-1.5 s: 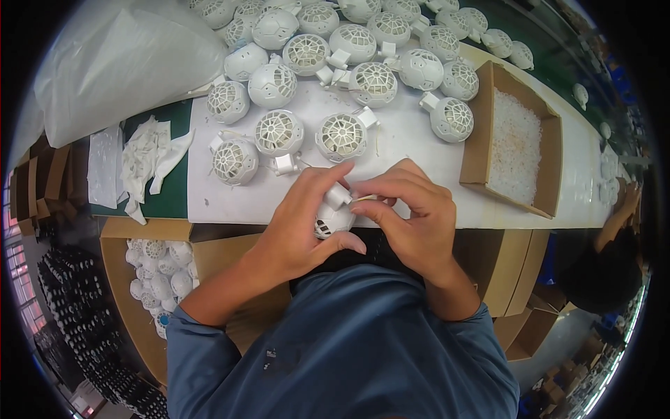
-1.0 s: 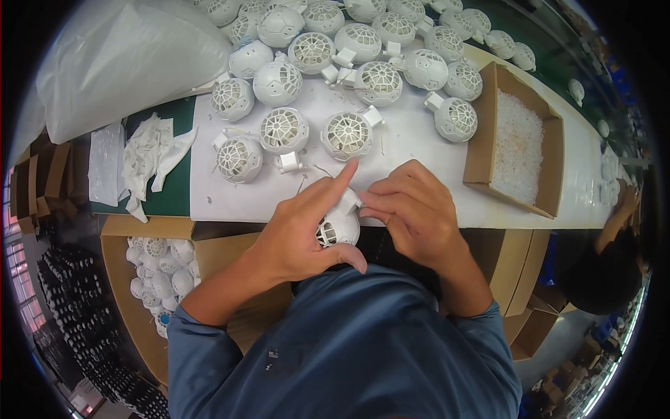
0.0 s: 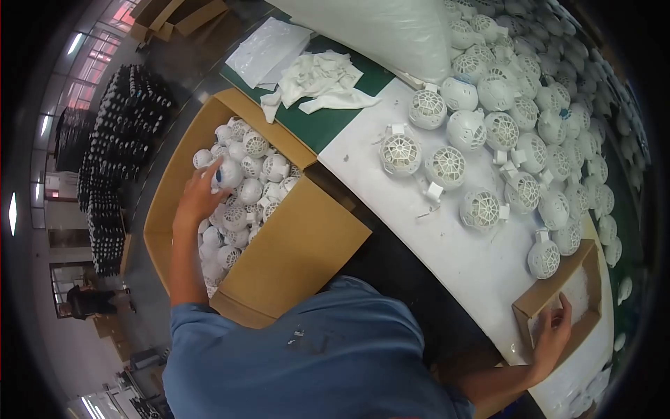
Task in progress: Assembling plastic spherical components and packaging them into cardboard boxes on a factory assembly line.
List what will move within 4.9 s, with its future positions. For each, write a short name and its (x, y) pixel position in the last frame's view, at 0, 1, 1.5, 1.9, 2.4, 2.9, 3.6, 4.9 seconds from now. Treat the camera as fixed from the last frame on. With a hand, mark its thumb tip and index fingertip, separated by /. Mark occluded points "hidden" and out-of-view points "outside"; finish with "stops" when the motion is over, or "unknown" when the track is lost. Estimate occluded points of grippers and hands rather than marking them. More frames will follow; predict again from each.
white plastic lattice sphere: (400, 154) (405, 159) (354, 158) (434, 251) (427, 261) (428, 256) (435, 257) (435, 265)
left hand: (226, 191)/(218, 161) (397, 181)/(407, 152) (361, 169)/(358, 142) (433, 218)/(445, 217) (429, 271)/(434, 267) (431, 268)/(434, 261) (431, 234)/(436, 240) (413, 300)/(467, 243)
right hand: (558, 307)/(564, 299) (551, 310)/(553, 309) (547, 306)/(554, 304) (534, 306)/(541, 301) (534, 310)/(539, 310) (537, 299)/(543, 295) (502, 291)/(508, 282) (438, 276)/(447, 266)

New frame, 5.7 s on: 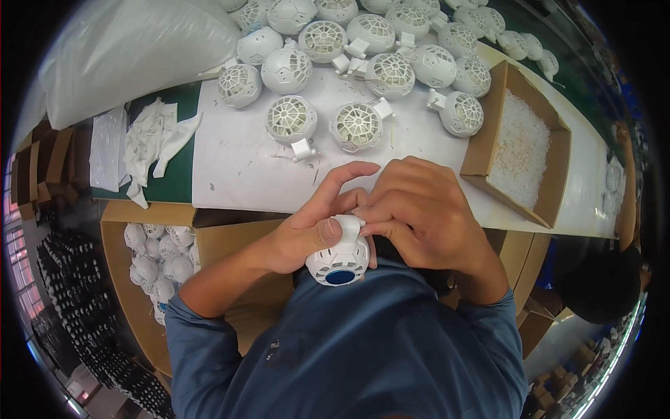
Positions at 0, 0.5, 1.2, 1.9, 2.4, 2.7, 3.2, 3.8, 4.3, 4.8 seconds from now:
white plastic lattice sphere: (338, 256) (341, 242) (317, 215) (301, 198) (314, 201) (321, 209) (329, 208) (137, 249) hidden hidden
white plastic lattice sphere: (291, 119) (291, 119) (291, 119) (291, 119) (291, 119) (291, 119) (291, 119) (291, 119) (290, 124) (283, 166)
left hand: (338, 222)/(372, 171) (334, 197)/(365, 182) (307, 183)/(320, 179) (321, 180)/(315, 170) (339, 197)/(332, 171) (360, 244)/(328, 137) (371, 252)/(333, 133) (143, 255)/(128, 230) (271, 154)/(296, 124) (259, 146)/(279, 147)
right hand: (373, 231)/(374, 215) (492, 151)/(493, 146) (514, 141)/(515, 136) (354, 201)/(357, 180) (355, 190)/(353, 173) (348, 197)/(344, 185) (353, 188)/(352, 174) (496, 162)/(499, 150) (499, 152)/(502, 150) (515, 134)/(516, 129)

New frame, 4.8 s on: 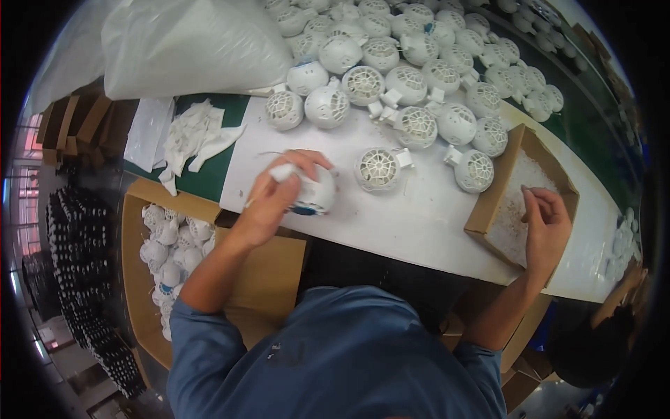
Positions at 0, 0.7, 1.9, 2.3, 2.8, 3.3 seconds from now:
white plastic lattice sphere: (309, 190) (315, 216) (166, 230) hidden hidden hidden
white plastic lattice sphere: (284, 110) (284, 110) (284, 110) (284, 110) (284, 110) (280, 199)
left hand: (292, 168)/(309, 172) (328, 218)/(327, 211) (177, 228)/(171, 220) (163, 291)/(161, 289) (281, 137)/(276, 103) (281, 187)/(276, 156)
right hand: (524, 193)/(526, 189) (358, 226)/(357, 213) (526, 215)/(527, 212) (522, 224)/(523, 221) (524, 218)/(525, 214) (538, 215)/(539, 208)

